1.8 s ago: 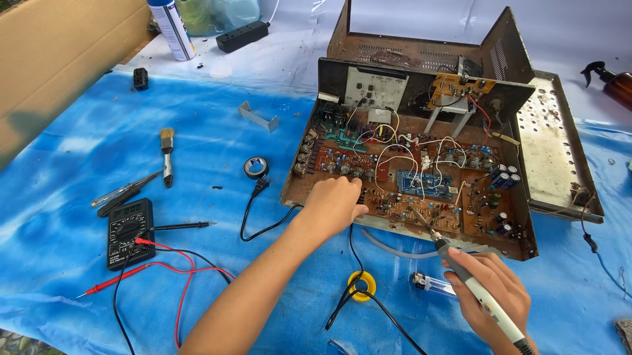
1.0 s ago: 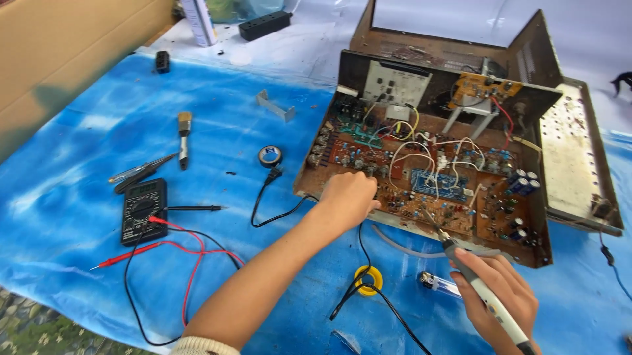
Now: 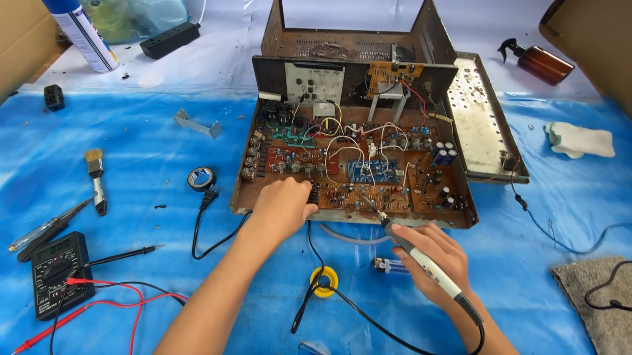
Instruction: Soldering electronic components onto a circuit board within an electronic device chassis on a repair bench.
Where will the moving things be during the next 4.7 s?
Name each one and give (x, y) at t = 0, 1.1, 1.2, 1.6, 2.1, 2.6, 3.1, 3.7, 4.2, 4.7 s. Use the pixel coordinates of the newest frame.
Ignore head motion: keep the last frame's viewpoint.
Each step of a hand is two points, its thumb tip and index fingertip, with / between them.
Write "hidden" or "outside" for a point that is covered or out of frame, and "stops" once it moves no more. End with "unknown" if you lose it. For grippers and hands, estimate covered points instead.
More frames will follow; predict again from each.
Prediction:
white and gray soldering iron: (416, 254) (476, 233) (475, 231) (442, 226) (436, 232) (422, 237) (419, 141) (407, 127) (409, 131) (409, 132)
right hand: (394, 248)/(396, 225) (455, 222)/(460, 205) (453, 221)/(460, 203) (423, 221)/(425, 200) (418, 228)/(420, 207) (405, 233)/(404, 213) (396, 140)/(396, 139) (391, 133)/(423, 159) (393, 134)/(412, 169) (394, 134)/(408, 166)

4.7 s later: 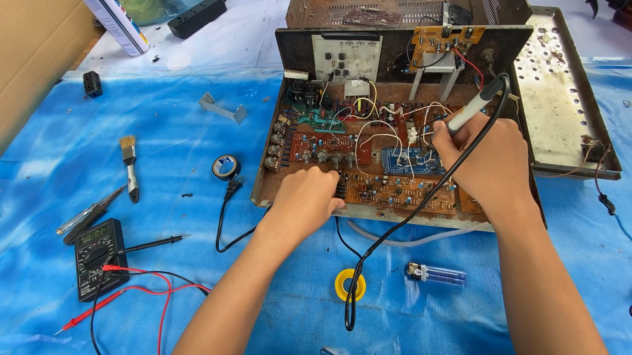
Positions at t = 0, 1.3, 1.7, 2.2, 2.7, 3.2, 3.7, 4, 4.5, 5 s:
right hand: (439, 123)/(455, 163) (445, 134)/(447, 138) (441, 133)/(443, 135) (438, 133)/(441, 133) (430, 132)/(467, 155) (437, 133)/(438, 132) (433, 136)/(437, 135) stops

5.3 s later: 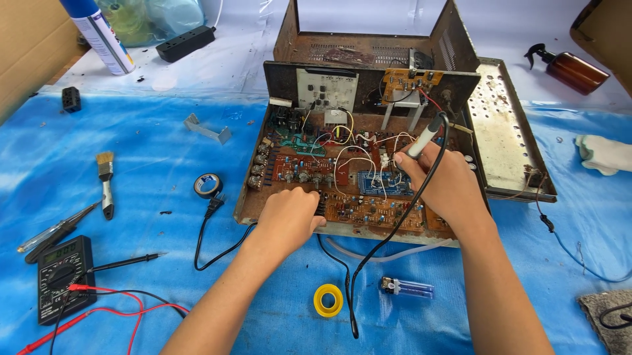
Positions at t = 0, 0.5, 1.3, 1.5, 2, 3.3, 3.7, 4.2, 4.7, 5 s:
right hand: (404, 160)/(405, 158) (406, 160)/(406, 159) (407, 158)/(408, 158) (408, 158)/(409, 159) (408, 158)/(409, 159) (404, 156)/(406, 155) (401, 149)/(405, 154) (403, 149)/(409, 154) (410, 148)/(415, 153) (403, 150)/(409, 156)

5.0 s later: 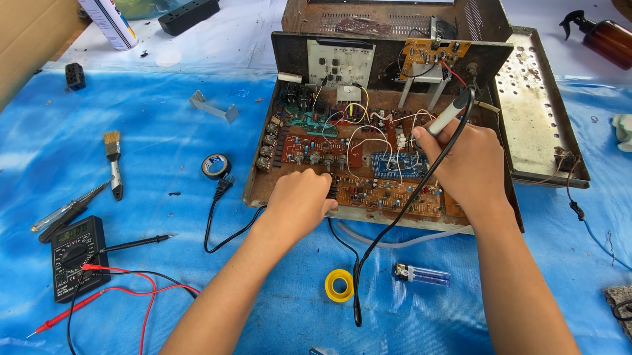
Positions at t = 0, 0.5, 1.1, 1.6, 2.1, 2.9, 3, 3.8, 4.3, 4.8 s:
white and gray soldering iron: (440, 122) (450, 120) (462, 115) (455, 120) (464, 115) (428, 132) (429, 130) (423, 135) (441, 127) (441, 126)
left hand: (329, 204)/(322, 182) (335, 204)/(319, 195) (336, 203)/(319, 195) (335, 203)/(319, 194) (335, 203)/(319, 194) (329, 204)/(323, 182) (329, 204)/(322, 183) (329, 203)/(323, 182) (336, 203)/(320, 193) (335, 203)/(320, 193)
right hand: (425, 132)/(431, 138) (427, 126)/(444, 152) (438, 120)/(448, 140) (433, 125)/(450, 149) (441, 117)/(455, 148) (413, 141)/(420, 160) (413, 140)/(420, 158) (408, 140)/(409, 144) (413, 130)/(445, 177) (416, 132)/(436, 161)

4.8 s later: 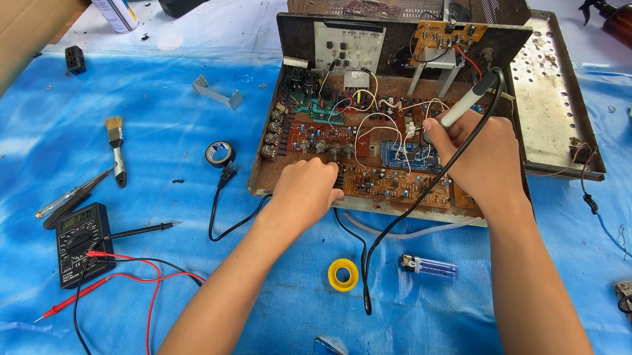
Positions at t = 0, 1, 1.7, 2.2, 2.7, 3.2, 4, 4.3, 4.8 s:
white and gray soldering iron: (454, 114) (458, 113) (454, 115) (466, 116) (471, 115) (465, 116) (462, 117) (460, 118) (456, 117)
left hand: (341, 194)/(326, 183) (336, 195)/(329, 171) (342, 196)/(326, 194) (338, 195)/(327, 182) (337, 195)/(330, 175) (341, 194)/(325, 185) stops
right hand: (428, 121)/(448, 152) (436, 125)/(445, 141) (434, 127)/(448, 152) (441, 128)/(441, 141) (451, 127)/(451, 129) (439, 121)/(457, 153) (438, 122)/(449, 147) (437, 120)/(442, 145) (433, 120)/(442, 147)

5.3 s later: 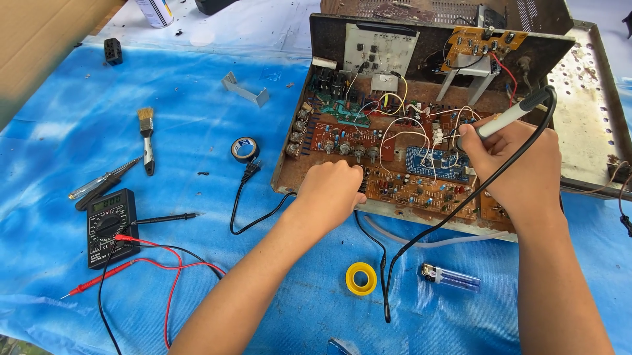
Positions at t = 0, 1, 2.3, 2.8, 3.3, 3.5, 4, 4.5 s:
white and gray soldering iron: (493, 126) (489, 128) (487, 129) (488, 129) (489, 129) (494, 127) (479, 131) (479, 131)
right hand: (466, 126)/(480, 164) (463, 128)/(474, 163) (461, 129)/(493, 179) (464, 128)/(477, 164) (458, 128)/(506, 173) (464, 126)/(499, 177) (452, 133)/(478, 174) (453, 132)/(477, 175)

